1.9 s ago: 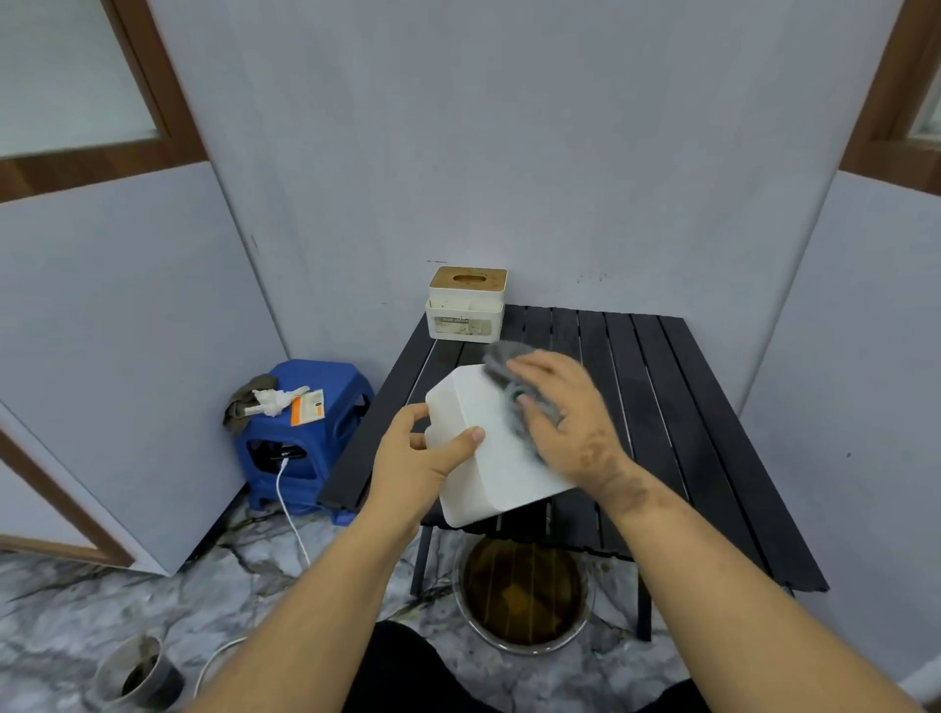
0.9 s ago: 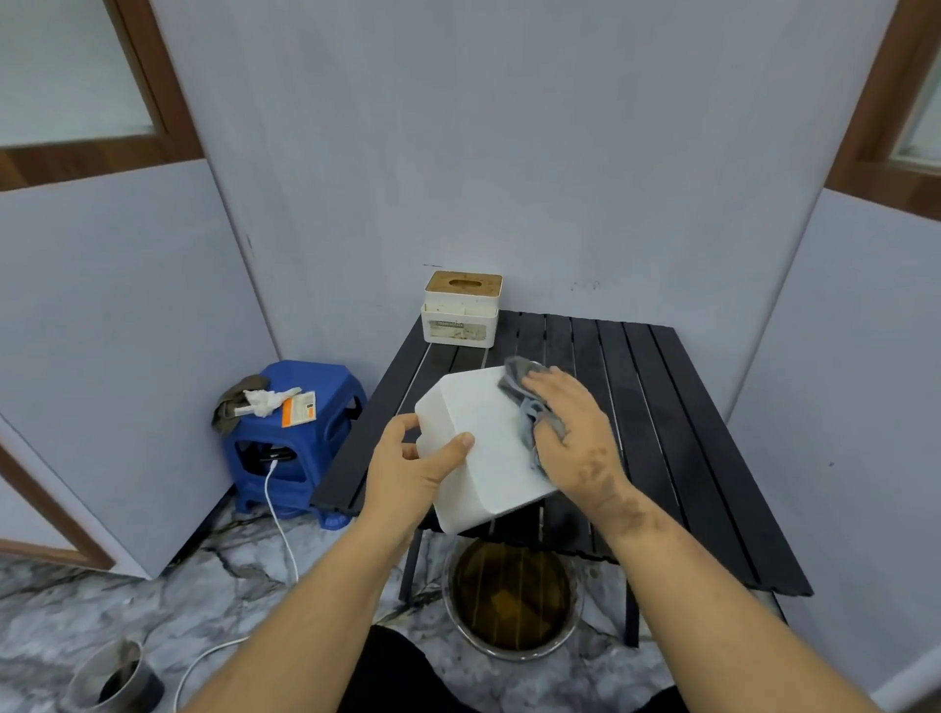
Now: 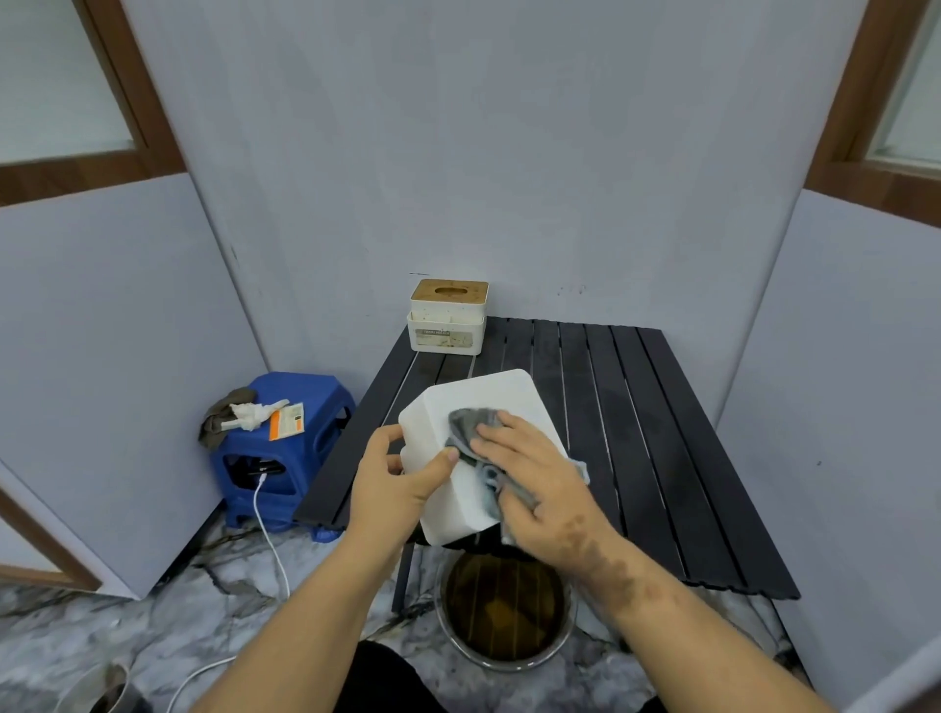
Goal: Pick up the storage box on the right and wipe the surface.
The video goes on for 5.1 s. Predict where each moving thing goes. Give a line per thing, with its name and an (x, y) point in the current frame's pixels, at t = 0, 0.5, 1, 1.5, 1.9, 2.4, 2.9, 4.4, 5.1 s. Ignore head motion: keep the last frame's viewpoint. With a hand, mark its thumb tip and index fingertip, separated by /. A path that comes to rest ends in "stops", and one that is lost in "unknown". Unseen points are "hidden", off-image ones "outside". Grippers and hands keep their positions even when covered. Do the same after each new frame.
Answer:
white storage box with wooden lid: (473, 448) (485, 449) (484, 451) (477, 451) (485, 453) (509, 471) (514, 452) (563, 508) (565, 511)
gray-blue cleaning cloth: (485, 456) (540, 449) (546, 443) (523, 411) (542, 409) (605, 481) (628, 498) (578, 500) (638, 568)
left hand: (460, 445)/(417, 425) (451, 434)/(418, 423) (447, 428)/(416, 424) (467, 440)/(425, 426) (475, 452)/(427, 427) (494, 517)/(447, 436) (476, 519)/(464, 420) (528, 574)/(509, 550) (534, 574)/(512, 558)
right hand: (509, 486)/(478, 438) (555, 467)/(533, 429) (555, 449)/(542, 420) (522, 412)/(516, 378) (549, 395)/(539, 361) (597, 450)/(592, 421) (622, 460)/(613, 431) (585, 511)/(571, 494) (627, 528)/(636, 500)

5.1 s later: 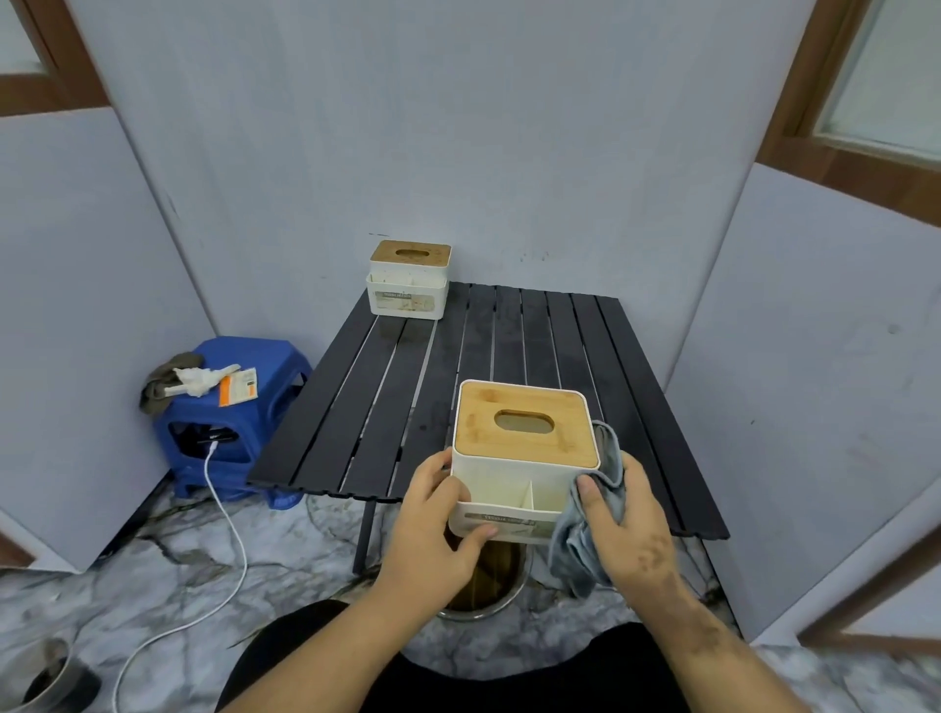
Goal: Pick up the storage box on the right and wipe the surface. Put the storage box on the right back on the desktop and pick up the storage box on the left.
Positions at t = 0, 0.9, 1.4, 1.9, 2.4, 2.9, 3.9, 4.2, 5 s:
white storage box with wooden lid: (523, 460) (508, 462) (524, 361) (533, 283) stops
gray-blue cleaning cloth: (590, 515) (581, 507) (586, 411) (576, 311) (566, 315) (576, 319) (522, 351) (465, 286) (463, 284)
left hand: (493, 524)/(471, 510) (493, 514)/(464, 433) (504, 397)/(483, 328) (519, 310)/(505, 263) (518, 307)/(501, 270) (515, 309)/(500, 255) (389, 350)/(377, 325) (388, 303)/(367, 277) (413, 295)/(393, 262)
right hand: (580, 478)/(589, 452) (532, 520)/(568, 455) (541, 402)/(576, 356) (547, 314)/(573, 277) (545, 308)/(560, 289) (567, 315)/(579, 299) (496, 349)/(509, 301) (445, 285)/(458, 249) (441, 297)/(457, 252)

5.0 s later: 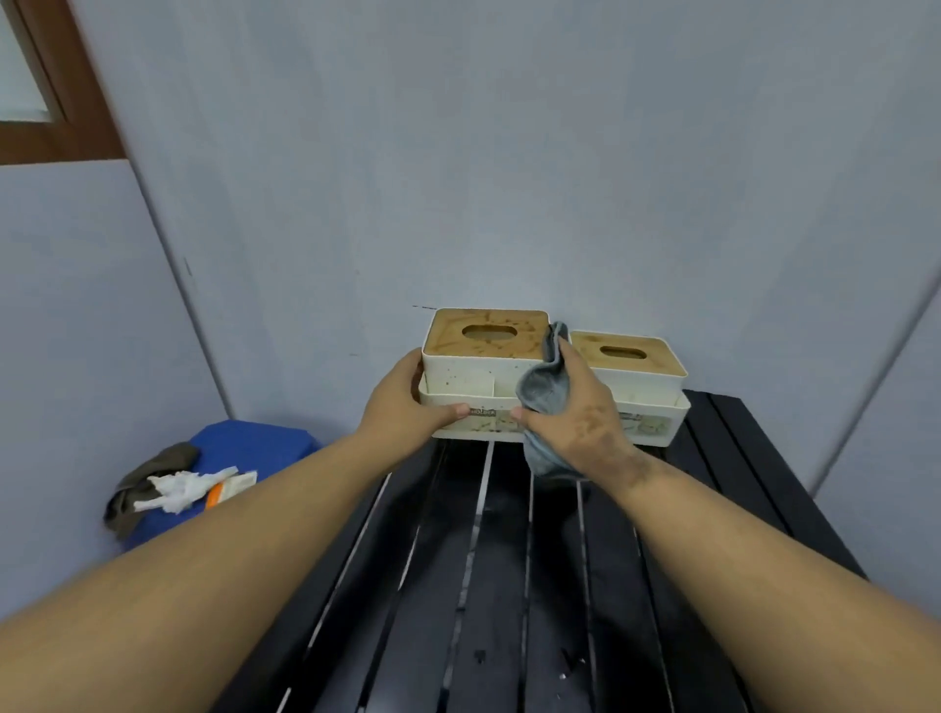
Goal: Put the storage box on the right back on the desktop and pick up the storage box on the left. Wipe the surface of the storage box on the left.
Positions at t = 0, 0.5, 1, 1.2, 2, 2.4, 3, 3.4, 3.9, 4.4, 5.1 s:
white storage box with wooden lid: (484, 373) (606, 615) (616, 679) (618, 665) (635, 658) (642, 642) (622, 645) (637, 632) (626, 641) (630, 643) (631, 648)
gray-blue cleaning cloth: (545, 397) outside outside outside (619, 664) (572, 657) (597, 607) (564, 617) (681, 567) (625, 553) (670, 552)
left hand: (469, 407)/(442, 356) outside/(544, 557) outside/(535, 659) outside outside outside outside outside outside outside outside
right hand: (511, 414)/(538, 348) outside/(716, 586) outside/(745, 635) outside/(802, 618) outside/(589, 656) outside/(565, 678) (639, 644)/(587, 609) (590, 685)/(551, 632) (682, 555)/(627, 517) (646, 558)/(591, 516) (676, 560)/(626, 531)

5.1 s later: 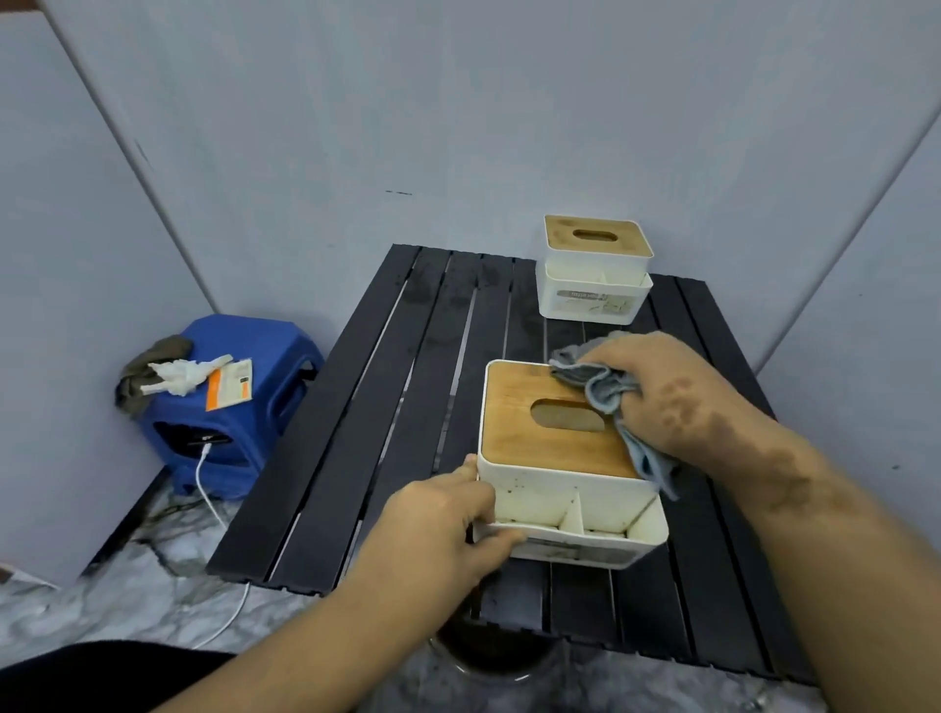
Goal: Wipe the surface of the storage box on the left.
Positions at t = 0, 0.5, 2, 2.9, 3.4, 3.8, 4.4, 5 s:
white storage box with wooden lid: (569, 463) (568, 473) (565, 475) (570, 480) (569, 485) (571, 486) (572, 477) (559, 434)
gray-blue cleaning cloth: (607, 394) (701, 464) (587, 397) (533, 461) (685, 499) (703, 545) (703, 546) (696, 466)
left hand: (521, 531)/(478, 539) (504, 539)/(469, 544) (510, 540)/(471, 547) (522, 544)/(490, 533) (509, 545)/(488, 547) (499, 562)/(492, 547) (497, 511)/(486, 474) (494, 444)/(473, 400)
right hand: (611, 399)/(573, 380) (698, 459)/(648, 442) (573, 404)/(549, 397) (562, 501)/(508, 473) (732, 536)/(646, 486) (677, 565)/(681, 489) (659, 561)/(675, 464) (663, 461)/(669, 385)

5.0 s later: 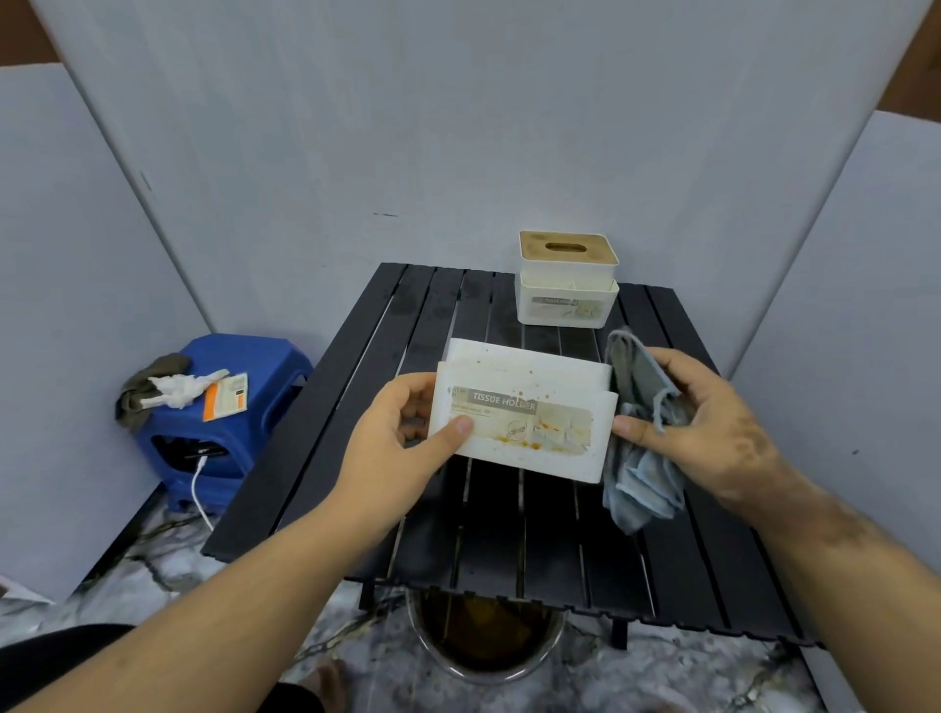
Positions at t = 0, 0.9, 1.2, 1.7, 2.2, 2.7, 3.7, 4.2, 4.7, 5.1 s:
white storage box with wooden lid: (523, 410) (493, 436) (494, 429) (495, 427) (487, 423) stops
gray-blue cleaning cloth: (643, 431) (590, 515) (584, 526) (652, 456) (586, 399) (559, 362) (544, 370) (570, 365) (564, 356) (552, 359)
left hand: (466, 422)/(448, 385) (443, 393)/(435, 357) (441, 383)/(440, 341) (479, 467)/(460, 372) (461, 451)/(463, 361) stops
right hand: (613, 428)/(617, 362) (543, 476)/(568, 431) (540, 484)/(559, 445) (659, 356)/(626, 368) (598, 410)/(546, 378) (561, 388)/(541, 355) (514, 379)/(529, 337) (545, 365)/(572, 325) (532, 362)/(555, 335) (518, 369)/(541, 343)

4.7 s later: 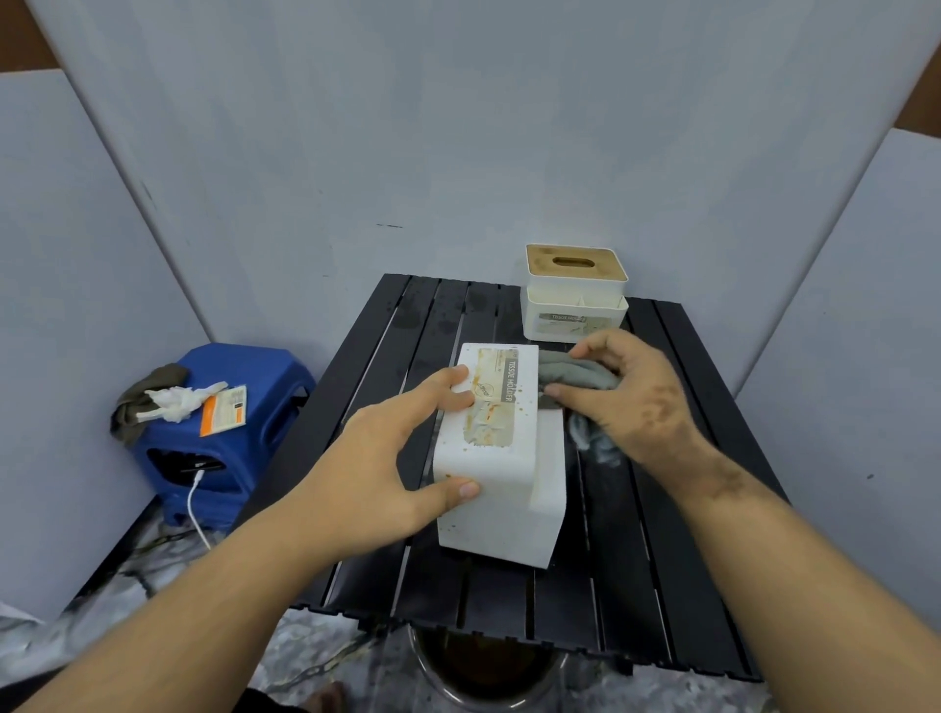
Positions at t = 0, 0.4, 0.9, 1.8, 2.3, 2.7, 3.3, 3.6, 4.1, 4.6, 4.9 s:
white storage box with wooden lid: (500, 453) (500, 453) (503, 455) (504, 455) (517, 460) (525, 460) (529, 461) (530, 460) (529, 465) (552, 472) (548, 472)
gray-blue cleaning cloth: (578, 385) (566, 388) (568, 386) (647, 429) (597, 461) (602, 460) (608, 465) (608, 466) (690, 450) (605, 404) (635, 391)
left hand: (471, 487)/(471, 396) (472, 487)/(471, 397) (475, 488)/(474, 399) (479, 494)/(474, 399) (496, 502)/(489, 405) (504, 505)/(494, 406) (509, 507)/(497, 410) (509, 508)/(498, 414) (505, 510)/(499, 410) (525, 524)/(520, 424) (525, 519)/(515, 419)
right hand: (544, 391)/(568, 363) (530, 398)/(554, 372) (528, 395)/(554, 370) (622, 425)/(640, 384) (548, 482)/(576, 442) (557, 483)/(585, 433) (567, 493)/(589, 446) (569, 493)/(590, 448) (668, 464)/(688, 422) (560, 421)/(585, 391) (619, 392)/(644, 363)

